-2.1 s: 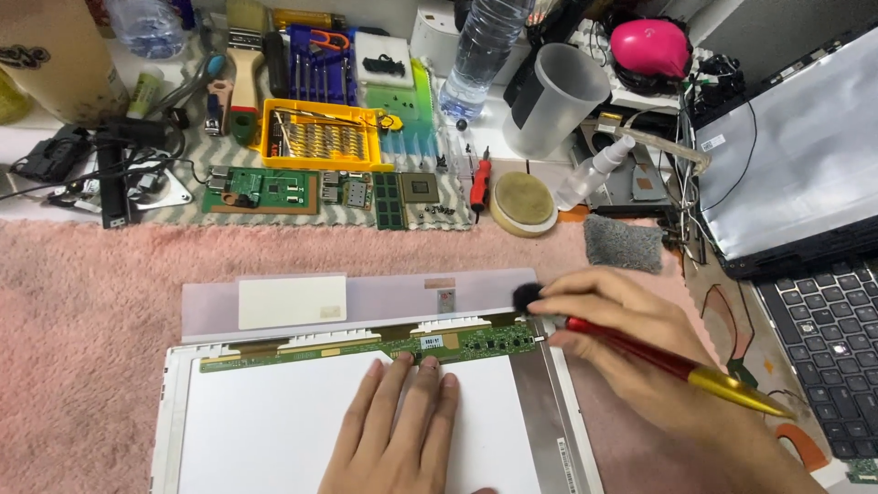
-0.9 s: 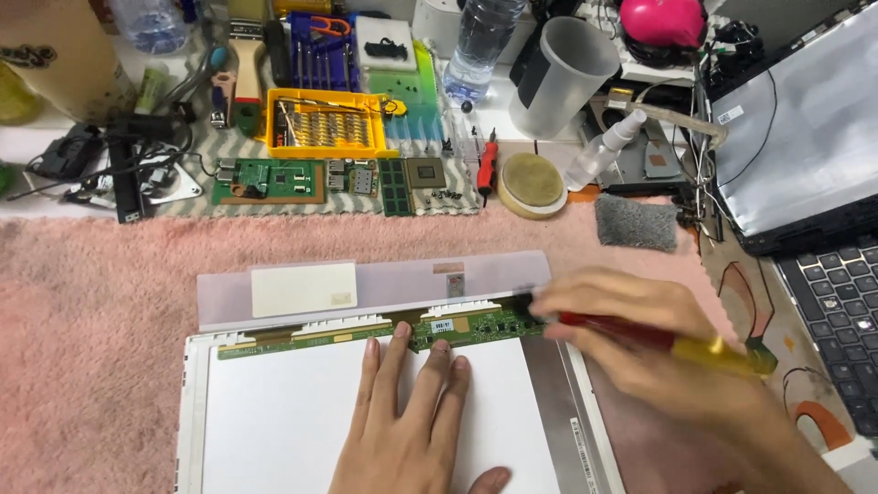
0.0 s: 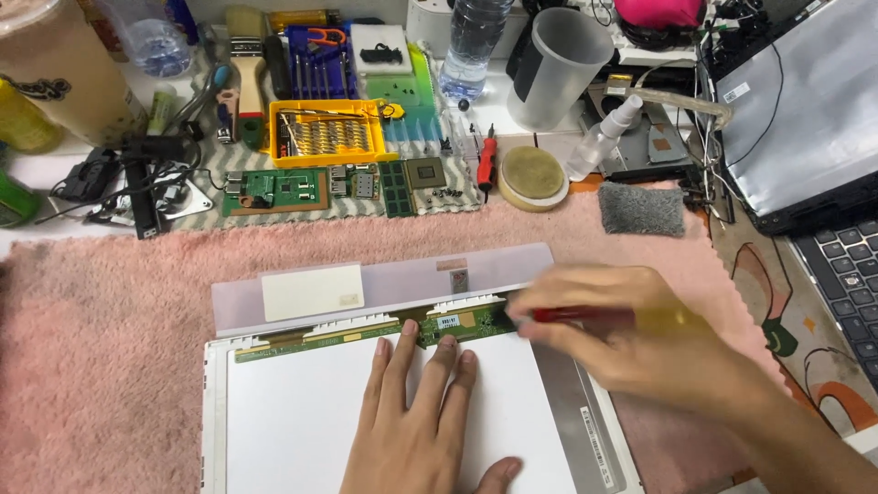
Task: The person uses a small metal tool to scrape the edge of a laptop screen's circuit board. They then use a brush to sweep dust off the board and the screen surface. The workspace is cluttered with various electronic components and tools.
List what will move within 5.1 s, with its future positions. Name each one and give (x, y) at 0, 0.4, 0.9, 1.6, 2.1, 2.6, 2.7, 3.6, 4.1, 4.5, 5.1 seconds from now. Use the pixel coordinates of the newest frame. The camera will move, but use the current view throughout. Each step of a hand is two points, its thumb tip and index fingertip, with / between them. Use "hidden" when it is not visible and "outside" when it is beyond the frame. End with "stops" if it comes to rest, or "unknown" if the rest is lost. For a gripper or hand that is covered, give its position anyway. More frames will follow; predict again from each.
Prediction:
red and gold handled brush: (610, 317) (635, 412) (686, 397) (830, 408) (862, 394) (615, 318) (621, 297) (594, 293) (580, 285) (564, 295) (539, 308)
left hand: (525, 458)/(467, 354) (523, 465)/(470, 359) outside/(475, 380) outside/(557, 416) outside (385, 387)/(381, 366) (381, 371)/(387, 344) (405, 334)/(394, 294) (407, 329)/(392, 290) stops
right hand: (521, 337)/(507, 328) (525, 424)/(505, 403) (572, 426)/(546, 399) (736, 391)/(699, 377) (757, 387)/(715, 367) (567, 334)/(558, 327) (562, 333)/(554, 328) (539, 328)/(531, 326) (531, 333)/(522, 334) (527, 332)/(518, 337) (502, 346)/(498, 356)

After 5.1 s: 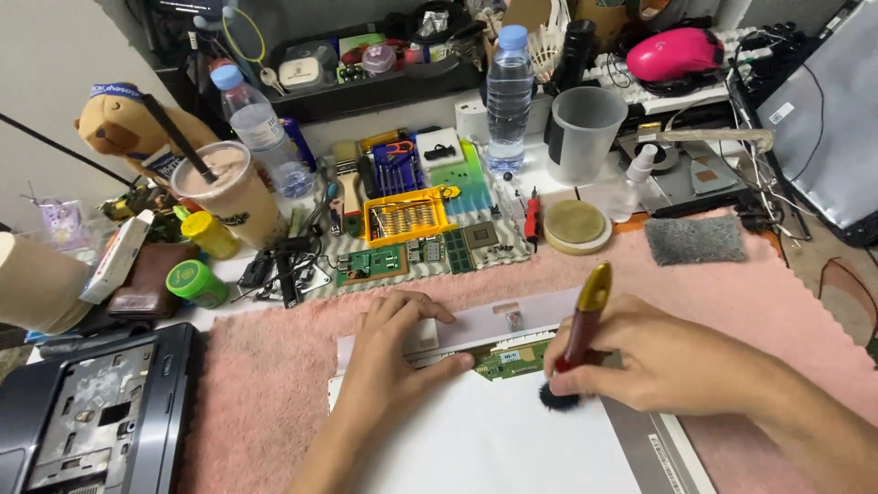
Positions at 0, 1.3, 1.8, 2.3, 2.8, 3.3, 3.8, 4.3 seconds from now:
red and gold handled brush: (579, 336) (562, 328) (560, 334) (563, 341) (514, 337) (537, 321) (470, 325) (367, 366)
left hand: (471, 361)/(454, 326) (471, 361)/(455, 325) (472, 361)/(456, 325) (470, 362)/(455, 326) (470, 364)/(455, 327) (452, 364)/(436, 314) (333, 405)/(319, 369) (324, 391)/(310, 360)
right hand: (548, 370)/(549, 382) (528, 365)/(522, 362) (532, 376)/(523, 381) (514, 380)/(506, 382) (482, 377)/(480, 379) (489, 367)/(489, 366) (429, 371)/(428, 369) (330, 413)/(322, 401)

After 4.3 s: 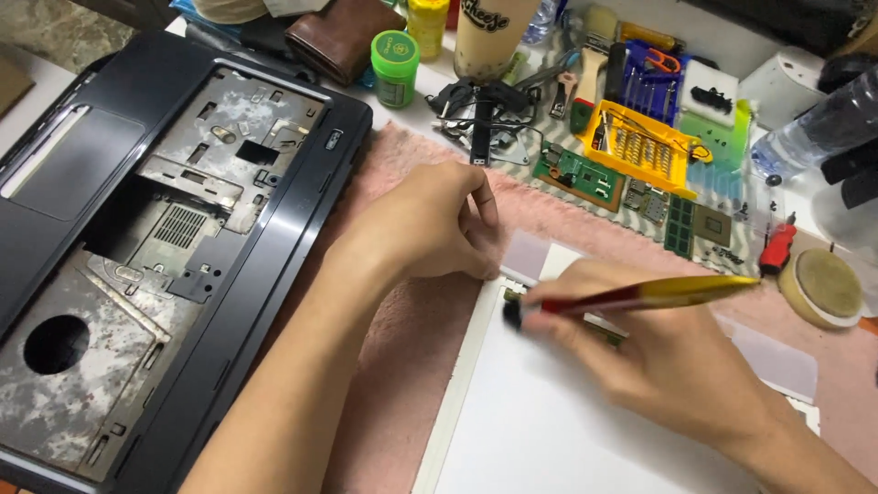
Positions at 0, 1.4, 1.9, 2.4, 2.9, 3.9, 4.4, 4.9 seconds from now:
red and gold handled brush: (620, 299) (691, 315) (697, 328) (789, 357) (849, 388) outside outside outside
left hand: (484, 274)/(486, 233) (496, 282)/(539, 269) (504, 286)/(539, 270) (505, 285)/(536, 277) (547, 331)/(544, 327) (815, 265)/(782, 259) outside (753, 252)/(753, 248)
right hand: (534, 318)/(522, 296) (598, 335)/(582, 322) (628, 348)/(612, 338) (688, 369)/(668, 358) (793, 377)/(760, 366) (877, 403)/(833, 382) outside/(870, 383) (855, 397)/(813, 371)

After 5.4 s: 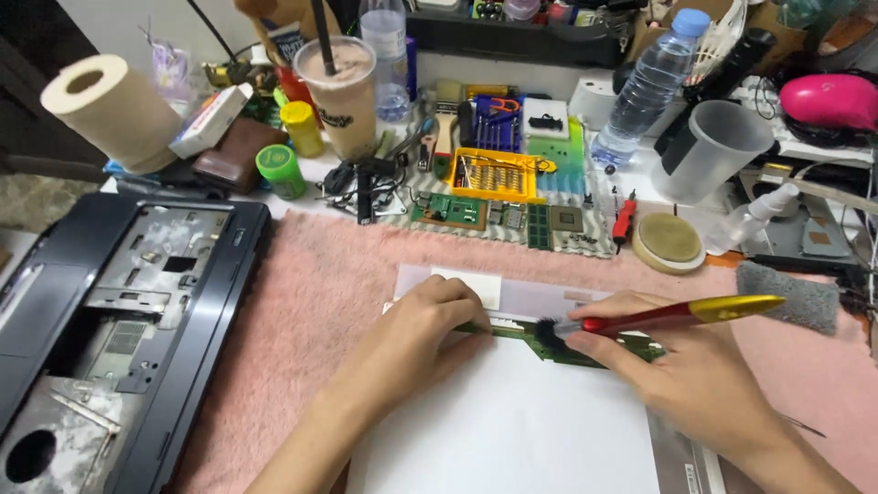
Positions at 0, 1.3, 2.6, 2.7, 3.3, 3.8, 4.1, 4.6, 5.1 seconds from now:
red and gold handled brush: (656, 318) (695, 345) (844, 328) (835, 326) (690, 315) (656, 331) (722, 322) (827, 284) outside
left hand: (487, 340)/(486, 335) (497, 331)/(498, 325) (484, 347)/(507, 325) (498, 367)/(523, 342) (581, 430)/(558, 365) (574, 430)/(558, 362) (576, 428)/(556, 360) (571, 425)/(557, 361) (567, 402)/(558, 360)
right hand: (579, 340)/(574, 318) (637, 367)/(624, 362) (733, 345)/(724, 334) (731, 346)/(720, 338) (631, 334)/(619, 332) (608, 334)/(598, 334) (669, 325)/(666, 340) (715, 306)/(697, 309) (751, 316)/(737, 299)

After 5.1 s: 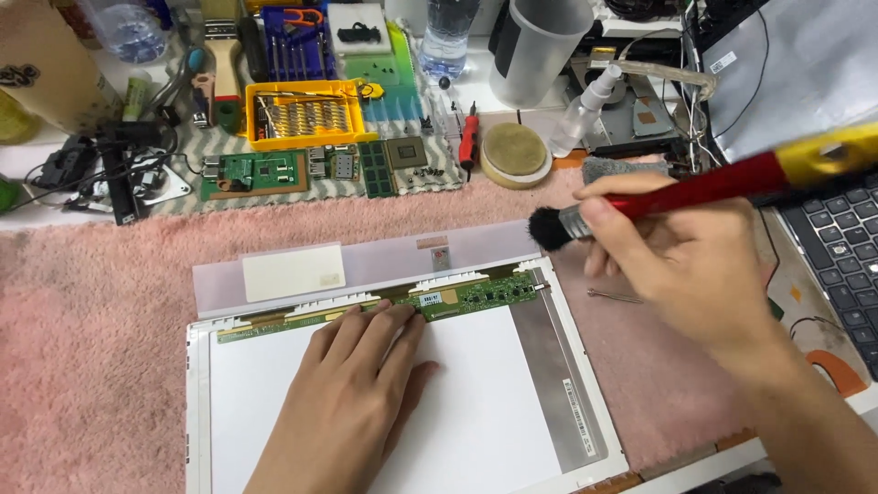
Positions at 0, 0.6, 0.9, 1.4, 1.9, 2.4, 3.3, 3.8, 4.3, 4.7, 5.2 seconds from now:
red and gold handled brush: (707, 187) (618, 278) (626, 251) (525, 243) (547, 219) (508, 228) (248, 265) (339, 225) (343, 242) (549, 231) (490, 238)
left hand: (436, 364)/(419, 320) (440, 367)/(422, 317) (441, 369)/(423, 316) (440, 369)/(422, 312) (420, 388)/(404, 324) (286, 412)/(253, 347) (199, 439)/(188, 416) (173, 414)/(174, 410) (222, 388)/(217, 341) (250, 376)/(238, 329) (253, 375)/(240, 328)
right hand: (590, 220)/(575, 204) (549, 304)/(524, 290) (539, 284)/(524, 277) (477, 271)/(482, 272) (473, 269)/(471, 259) (453, 272)/(459, 274) (203, 309)/(241, 320) (290, 276)/(305, 289) (294, 280)/(319, 309) (499, 257)/(514, 283) (454, 264)/(488, 304)

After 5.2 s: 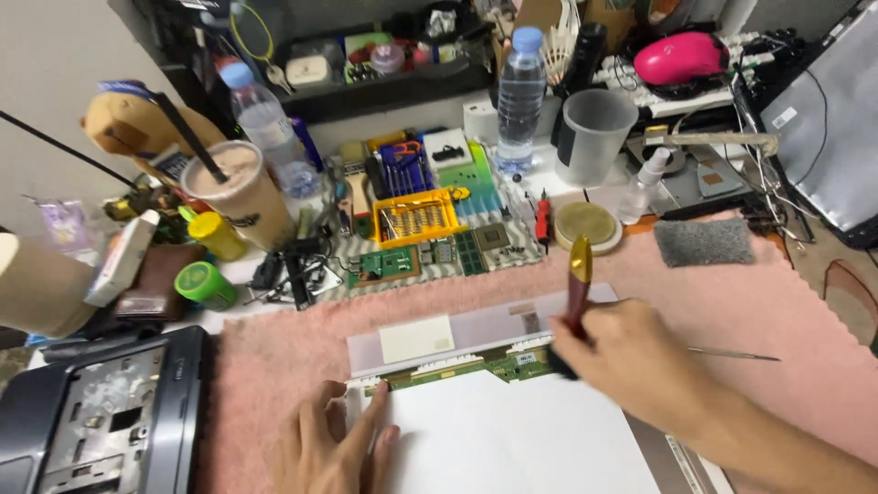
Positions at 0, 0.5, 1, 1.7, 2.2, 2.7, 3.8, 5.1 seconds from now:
red and gold handled brush: (576, 305) (582, 310) (593, 306) (623, 285) (644, 320) (596, 320) (797, 324) (800, 363)
left hand: (390, 428)/(381, 388) (394, 431)/(381, 387) (389, 431)/(381, 385) (386, 429)/(383, 386) (390, 430)/(380, 388) (396, 429)/(388, 386) (440, 473)/(397, 427) outside
right hand: (548, 329)/(582, 363) (547, 341)/(556, 378) (561, 342)/(560, 368) (592, 316)/(613, 355) (613, 350)/(600, 352) (561, 356)/(555, 360) (723, 349)/(713, 372) (750, 418)/(733, 431)

